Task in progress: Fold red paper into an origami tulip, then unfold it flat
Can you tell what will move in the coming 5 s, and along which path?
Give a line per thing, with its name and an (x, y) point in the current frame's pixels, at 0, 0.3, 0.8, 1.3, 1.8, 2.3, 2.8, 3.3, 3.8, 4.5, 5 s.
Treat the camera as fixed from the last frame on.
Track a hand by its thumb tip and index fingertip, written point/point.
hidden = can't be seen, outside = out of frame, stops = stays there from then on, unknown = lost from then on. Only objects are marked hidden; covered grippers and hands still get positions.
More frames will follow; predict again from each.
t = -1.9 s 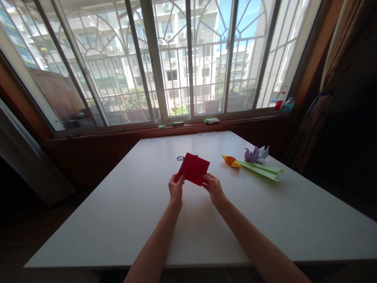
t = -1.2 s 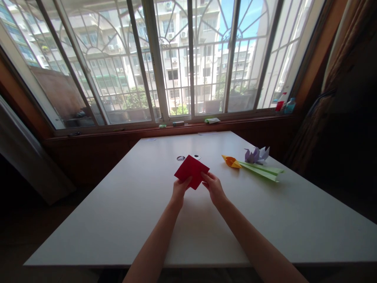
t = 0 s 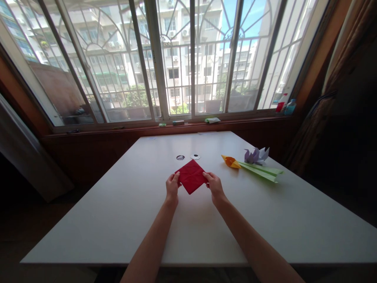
red origami paper: (191, 176) (193, 175) (193, 172) (191, 173) (186, 175) (188, 178) (192, 180) (193, 182) (196, 185) stops
left hand: (180, 172)/(180, 176) (179, 173)/(178, 169) (181, 172)/(183, 169) (179, 173)/(182, 172) (175, 173)/(176, 173) (176, 172)/(176, 173) (179, 172)/(178, 172) (186, 174)/(183, 171) (189, 177)/(188, 173) (191, 177)/(189, 173) (188, 174)/(186, 168)
right hand: (203, 172)/(203, 177) (205, 173)/(204, 170) (209, 168)/(204, 169) (205, 170)/(203, 166) (198, 173)/(197, 174) (199, 172)/(198, 177) (201, 172)/(200, 174) (201, 172)/(202, 173) (205, 171)/(204, 169) stops

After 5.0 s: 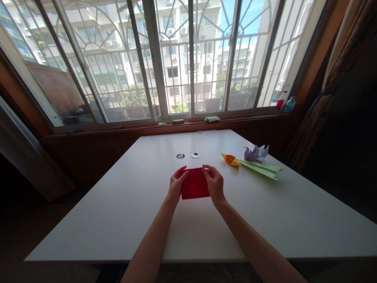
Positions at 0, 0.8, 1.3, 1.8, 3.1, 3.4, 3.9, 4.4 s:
left hand: (188, 172)/(186, 166) (188, 172)/(188, 169) (190, 174)/(190, 170) (190, 174)/(190, 170) (191, 174)/(191, 171) (191, 174)/(191, 172) (197, 178)/(198, 174) (185, 172)/(186, 171)
right hand: (204, 169)/(203, 166) (204, 169)/(203, 170) (206, 167)/(205, 170) (207, 168)/(205, 168) (207, 169)/(206, 169) (207, 167)/(209, 166) (200, 176)/(197, 179) (198, 172)/(199, 166)

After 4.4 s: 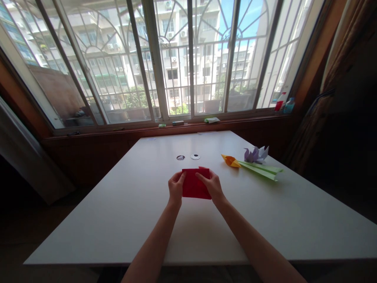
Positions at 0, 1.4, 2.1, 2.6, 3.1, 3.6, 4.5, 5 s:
red origami paper: (196, 183) (197, 184) (197, 185) (194, 181) (195, 181) (193, 182) (194, 176) (196, 172)
left hand: (185, 173)/(186, 173) (186, 174)/(187, 173) (185, 174)/(186, 174) (185, 173)/(186, 172) (185, 173)/(186, 172) (185, 173)/(185, 172) (192, 175)/(196, 175) (191, 174)/(192, 172)
right hand: (198, 173)/(199, 168) (204, 169)/(202, 172) (207, 169)/(204, 174) (208, 169)/(205, 170) (206, 169)/(203, 169) (200, 171)/(198, 170) (194, 180)/(193, 173) (198, 173)/(198, 173)

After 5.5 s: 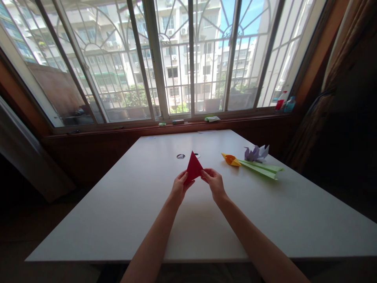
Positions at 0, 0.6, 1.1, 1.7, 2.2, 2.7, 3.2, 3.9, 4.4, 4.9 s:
left hand: (189, 172)/(190, 170) (197, 179)/(199, 175) (193, 174)/(196, 174) (192, 172)/(193, 171) (187, 172)/(184, 169) (190, 167)/(190, 160) (177, 169)/(186, 168) (195, 179)/(198, 184) (193, 179)/(194, 184) (195, 180)/(196, 182)
right hand: (202, 170)/(202, 170) (205, 168)/(206, 165) (205, 168)/(204, 164) (201, 171)/(201, 167) (197, 176)/(197, 173) (202, 175)/(197, 171) (197, 181)/(193, 176) (203, 175)/(203, 172) stops

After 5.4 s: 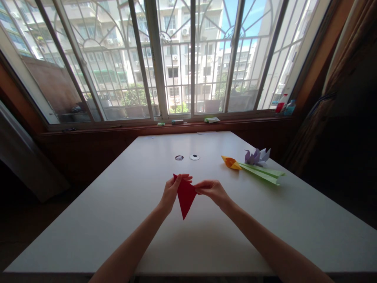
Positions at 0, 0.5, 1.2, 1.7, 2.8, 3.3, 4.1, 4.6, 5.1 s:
red origami paper: (186, 195) (186, 199) (192, 182) (194, 177) (195, 188) (197, 188) (200, 190) (198, 193) (197, 193)
left hand: (181, 175)/(188, 174) (175, 174)/(185, 172) (193, 185)/(195, 186) (187, 178)/(197, 181) (196, 192)/(192, 173) (195, 191)/(193, 174) (196, 196)/(196, 176) (192, 195)/(193, 175) (191, 192)/(195, 176)
right hand: (196, 190)/(194, 187) (197, 192)/(194, 189) (202, 180)/(202, 178) (205, 178)/(203, 175) (196, 188)/(192, 179) (200, 185)/(193, 181) (200, 191)/(194, 179) (198, 191)/(193, 178) (204, 192)/(196, 179)

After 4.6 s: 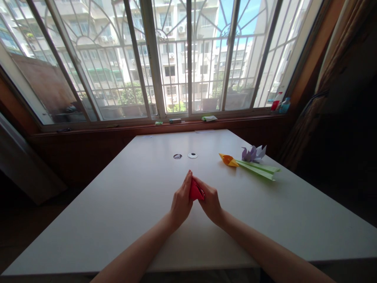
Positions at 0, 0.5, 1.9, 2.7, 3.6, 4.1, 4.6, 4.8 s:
left hand: (190, 193)/(191, 173) (189, 189)/(193, 174) (194, 187)/(196, 187) (195, 189)/(198, 189) (190, 184)/(193, 181) (190, 184)/(191, 182) stops
right hand: (196, 189)/(190, 176) (201, 189)/(193, 177) (201, 188)/(192, 177) (196, 185)/(192, 184) (198, 181)/(196, 180) stops

